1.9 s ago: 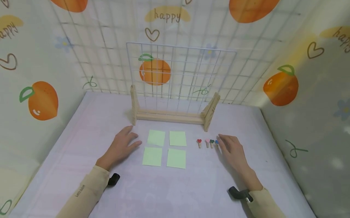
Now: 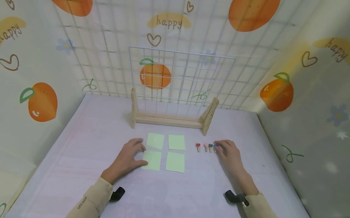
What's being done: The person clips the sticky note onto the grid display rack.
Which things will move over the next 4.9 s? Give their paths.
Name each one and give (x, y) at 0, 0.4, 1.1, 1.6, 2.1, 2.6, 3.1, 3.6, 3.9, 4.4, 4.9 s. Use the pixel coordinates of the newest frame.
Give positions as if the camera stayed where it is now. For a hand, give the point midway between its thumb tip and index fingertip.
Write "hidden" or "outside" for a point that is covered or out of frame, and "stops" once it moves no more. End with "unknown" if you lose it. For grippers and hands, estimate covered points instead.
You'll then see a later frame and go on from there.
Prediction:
light green sticky note: (151, 160) (152, 161) (152, 161) (152, 163) (152, 161) (150, 152) (149, 149) (148, 143) (148, 137) (147, 129) (148, 126)
blue heart clothespin: (215, 147) (216, 147) (217, 147) (216, 149) (215, 149) (206, 144) (195, 140) (184, 137) (178, 135) (170, 131) (166, 126)
left hand: (158, 155) (158, 156) (158, 156) (158, 154) (158, 150) (154, 145) (153, 141) (152, 135) (152, 130) (151, 123) (152, 120)
right hand: (225, 143) (225, 145) (225, 144) (225, 147) (224, 147) (216, 142) (206, 138) (195, 134) (189, 133) (182, 128) (178, 124)

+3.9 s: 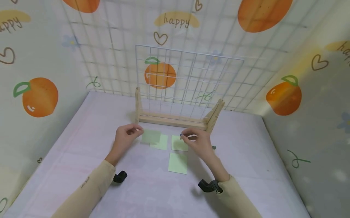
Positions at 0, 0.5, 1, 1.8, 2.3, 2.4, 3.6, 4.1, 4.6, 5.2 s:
light green sticky note: (151, 137) (151, 129) (151, 125) (152, 117) (152, 115) (152, 114) (152, 112) stops
blue heart clothespin: (182, 136) (174, 131) (170, 127) (167, 121) (165, 117) (165, 116) (156, 104) (155, 102) stops
left hand: (155, 130) (155, 123) (156, 120) (157, 113) (156, 111) (156, 110) (156, 107) stops
right hand: (193, 134) (186, 129) (182, 125) (178, 120) (177, 115) (176, 114) (168, 102) (166, 100) stops

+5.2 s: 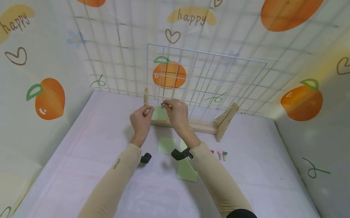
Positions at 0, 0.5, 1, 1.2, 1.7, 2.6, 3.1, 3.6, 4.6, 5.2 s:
left hand: (165, 108) (165, 107) (165, 108) (165, 109) (167, 115) (176, 130) (179, 136) (179, 140) (180, 144) (179, 140)
right hand: (174, 104) (177, 104) (182, 108) (184, 111) (195, 121) (227, 137) (238, 141) (236, 148) (234, 151) (234, 152)

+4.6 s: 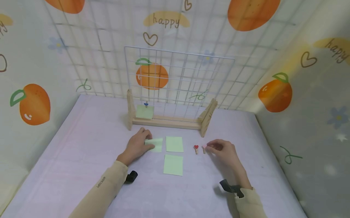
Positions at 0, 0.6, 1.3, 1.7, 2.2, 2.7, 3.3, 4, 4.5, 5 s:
light green sticky note: (154, 145) (154, 143) (155, 143) (154, 142) (155, 141) (157, 139) (159, 136) (161, 130) (163, 124) (164, 119)
green heart clothespin: (208, 147) (208, 147) (209, 148) (210, 147) (209, 146) (204, 142) (197, 138) (186, 128) (181, 119) (178, 115)
left hand: (165, 141) (164, 138) (161, 137) (161, 137) (162, 138) (163, 134) (165, 131) (167, 125) (168, 120) (169, 115)
right hand: (217, 144) (217, 146) (218, 146) (218, 147) (219, 145) (213, 141) (207, 138) (196, 128) (193, 117) (189, 113)

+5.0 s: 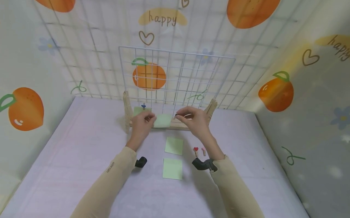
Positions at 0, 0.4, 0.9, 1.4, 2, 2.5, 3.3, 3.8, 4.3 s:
green heart clothespin: (177, 116) (175, 114) (173, 111) (171, 109) (167, 108) stops
right hand: (188, 115) (187, 113) (185, 109) (182, 107) (179, 106) (178, 106) (178, 105) (182, 106) (186, 113)

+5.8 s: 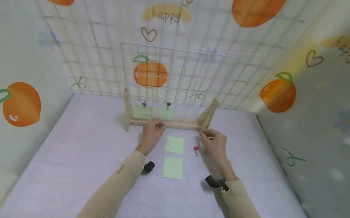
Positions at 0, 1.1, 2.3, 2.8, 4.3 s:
left hand: (177, 126) (180, 137) (181, 139) (181, 141) (182, 138)
right hand: (211, 131) (214, 141) (213, 147) (214, 146) (214, 144)

